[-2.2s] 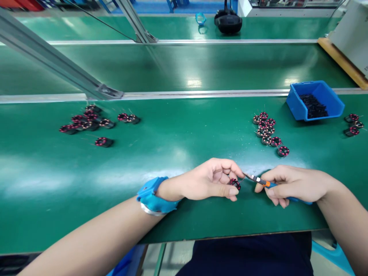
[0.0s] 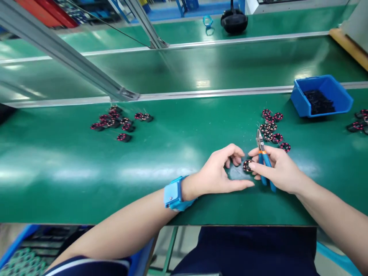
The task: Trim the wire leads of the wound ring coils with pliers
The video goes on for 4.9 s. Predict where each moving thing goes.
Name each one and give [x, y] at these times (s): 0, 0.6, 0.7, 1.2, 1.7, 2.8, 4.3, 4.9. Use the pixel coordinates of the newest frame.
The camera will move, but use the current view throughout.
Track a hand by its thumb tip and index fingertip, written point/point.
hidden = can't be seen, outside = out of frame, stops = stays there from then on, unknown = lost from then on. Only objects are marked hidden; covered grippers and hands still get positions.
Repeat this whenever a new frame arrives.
blue-handled cutting pliers: [263, 153] [262, 149] [262, 149] [264, 146] [265, 147] [261, 174] [265, 179] [264, 179]
wound ring coil: [248, 166] [248, 161] [247, 160] [248, 153] [246, 152] [223, 162] [226, 171] [227, 170]
left hand: [254, 183]/[249, 165] [243, 155]/[235, 164] [232, 146]/[227, 160] [234, 146]/[228, 156] [252, 168]/[243, 154] [230, 167]/[238, 160] [233, 176]/[244, 172] [233, 176]/[243, 172]
right hand: [247, 167]/[248, 158] [243, 163]/[249, 155] [244, 162]/[249, 154] [246, 155]/[250, 150] [246, 155]/[250, 152] [254, 186]/[252, 185] [259, 194]/[256, 192] [263, 193]/[257, 193]

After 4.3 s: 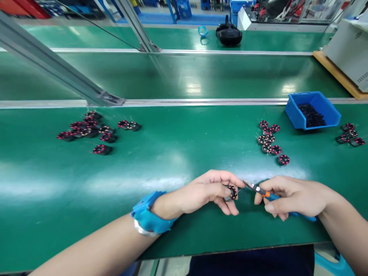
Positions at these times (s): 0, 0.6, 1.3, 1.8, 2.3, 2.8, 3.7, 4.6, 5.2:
blue-handled cutting pliers: [267, 195] [266, 195] [266, 192] [266, 191] [265, 191] [271, 178] [263, 175] [266, 166] [264, 166]
wound ring coil: [231, 192] [231, 192] [232, 191] [232, 187] [232, 187] [207, 170] [120, 138] stops
wound ring coil: [262, 140] [262, 140] [262, 140] [262, 140] [262, 140] [262, 140] [265, 140] [254, 182] [255, 183]
left hand: [235, 195]/[246, 188] [236, 195]/[245, 189] [236, 191]/[245, 187] [234, 187]/[244, 183] [235, 187]/[244, 182] [206, 177]/[207, 164] [257, 147]/[260, 134] [256, 190]/[249, 185] [249, 168]/[238, 181]
right hand: [264, 214]/[258, 210] [266, 211]/[259, 210] [265, 207]/[258, 208] [262, 205]/[256, 206] [261, 202]/[257, 205] [266, 184]/[255, 181] [257, 183]/[251, 179] [252, 185]/[253, 172] [250, 181]/[251, 171]

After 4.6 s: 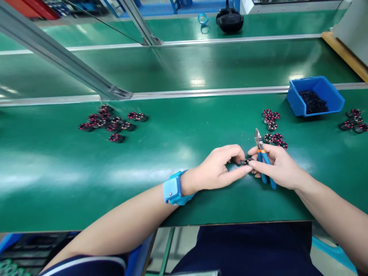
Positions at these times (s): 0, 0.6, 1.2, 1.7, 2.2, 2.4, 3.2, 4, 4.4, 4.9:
blue-handled cutting pliers: [262, 151] [260, 151] [260, 151] [262, 148] [262, 148] [261, 148] [262, 170] [259, 177] [259, 176] [261, 167]
wound ring coil: [247, 163] [248, 164] [249, 164] [249, 160] [248, 156] [247, 157] [227, 173] [228, 173] [229, 173] [187, 145]
left hand: [250, 172]/[244, 168] [244, 152]/[234, 164] [232, 137]/[225, 144] [232, 146]/[226, 147] [254, 176]/[248, 153] [256, 169]/[247, 154] [236, 186]/[243, 168] [237, 187]/[243, 169] [235, 186]/[244, 168] [192, 150]/[191, 138]
right hand: [247, 167]/[249, 157] [245, 164]/[247, 156] [244, 163]/[247, 157] [246, 157]/[249, 152] [246, 154]/[248, 150] [245, 154]/[247, 150] [257, 182]/[249, 180] [254, 187]/[249, 187] [253, 186]/[250, 189] [257, 176]/[248, 175]

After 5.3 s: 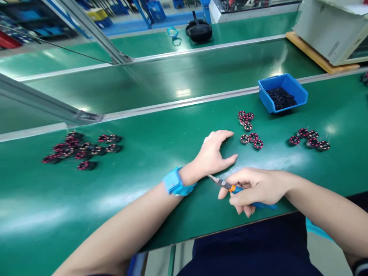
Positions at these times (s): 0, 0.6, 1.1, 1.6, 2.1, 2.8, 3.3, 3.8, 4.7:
blue-handled cutting pliers: [233, 188] [242, 151] [245, 137] [246, 136] [238, 147] [243, 141] [235, 147] [242, 152] [245, 167]
wound ring coil: [246, 139] [214, 164] [222, 171] [222, 171] [218, 167] [219, 169] [215, 167] stops
left hand: [234, 156]/[234, 136] [224, 168]/[218, 160] [229, 174]/[224, 171] [231, 177]/[225, 173] [231, 171]/[217, 166] [235, 176]/[217, 155] [232, 175]/[221, 159] [231, 176]/[221, 167] [225, 177]/[226, 160]
right hand: [228, 207]/[221, 203] [229, 166]/[230, 158] [228, 152]/[233, 145] [228, 152]/[234, 143] [225, 162]/[232, 151] [224, 157]/[231, 147] [218, 164]/[228, 154] [230, 163]/[234, 158] [239, 177]/[236, 180]

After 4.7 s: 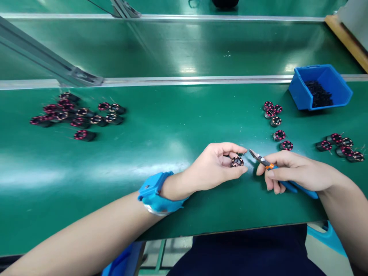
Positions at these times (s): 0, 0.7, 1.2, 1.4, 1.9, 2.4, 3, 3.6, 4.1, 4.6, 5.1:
blue-handled cutting pliers: [271, 166] [268, 168] [269, 166] [270, 169] [269, 173] [268, 175] [272, 171] [271, 172] [270, 172] [270, 168] [263, 192]
wound ring coil: [237, 162] [235, 163] [235, 166] [236, 169] [237, 173] [237, 174] [240, 175] [241, 173] [242, 172] [241, 172] [158, 133]
left hand: [249, 174]/[248, 154] [248, 176]/[249, 155] [249, 178]/[246, 156] [248, 183]/[247, 162] [248, 188]/[247, 171] [248, 191]/[248, 174] [247, 194]/[241, 174] [246, 190]/[248, 170] [247, 189]/[249, 170] [248, 188]/[251, 167] [194, 145]/[182, 115]
right hand: [264, 176]/[258, 178] [262, 176]/[259, 183] [263, 176]/[259, 178] [264, 179]/[259, 182] [264, 184]/[259, 184] [267, 186]/[259, 186] [267, 182]/[260, 183] [266, 183]/[261, 185] [267, 183]/[260, 185] [266, 177]/[262, 181] [267, 208]/[256, 203]

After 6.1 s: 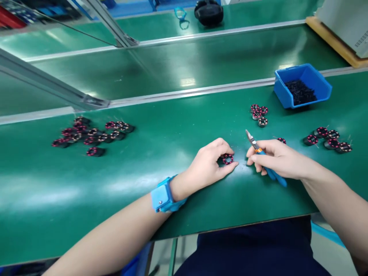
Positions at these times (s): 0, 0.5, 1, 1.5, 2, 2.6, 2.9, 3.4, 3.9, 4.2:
blue-handled cutting pliers: [259, 151] [255, 149] [253, 151] [252, 152] [255, 149] [270, 139] [264, 165] [265, 173] stops
wound ring coil: [228, 159] [236, 159] [235, 161] [236, 167] [236, 160] [238, 166] [229, 166] [229, 169] stops
left hand: [236, 164]/[235, 157] [244, 166]/[239, 158] [247, 164]/[240, 158] [242, 159]/[237, 159] [244, 171]/[244, 155] [246, 177]/[242, 165] [237, 179]/[241, 167] [238, 181]/[241, 169] stops
right hand: [250, 160]/[249, 162] [240, 162]/[245, 157] [239, 167]/[245, 160] [236, 168]/[245, 162] [236, 165]/[246, 158] [251, 150]/[259, 147] [258, 180]/[257, 180] [259, 189]/[260, 190] stops

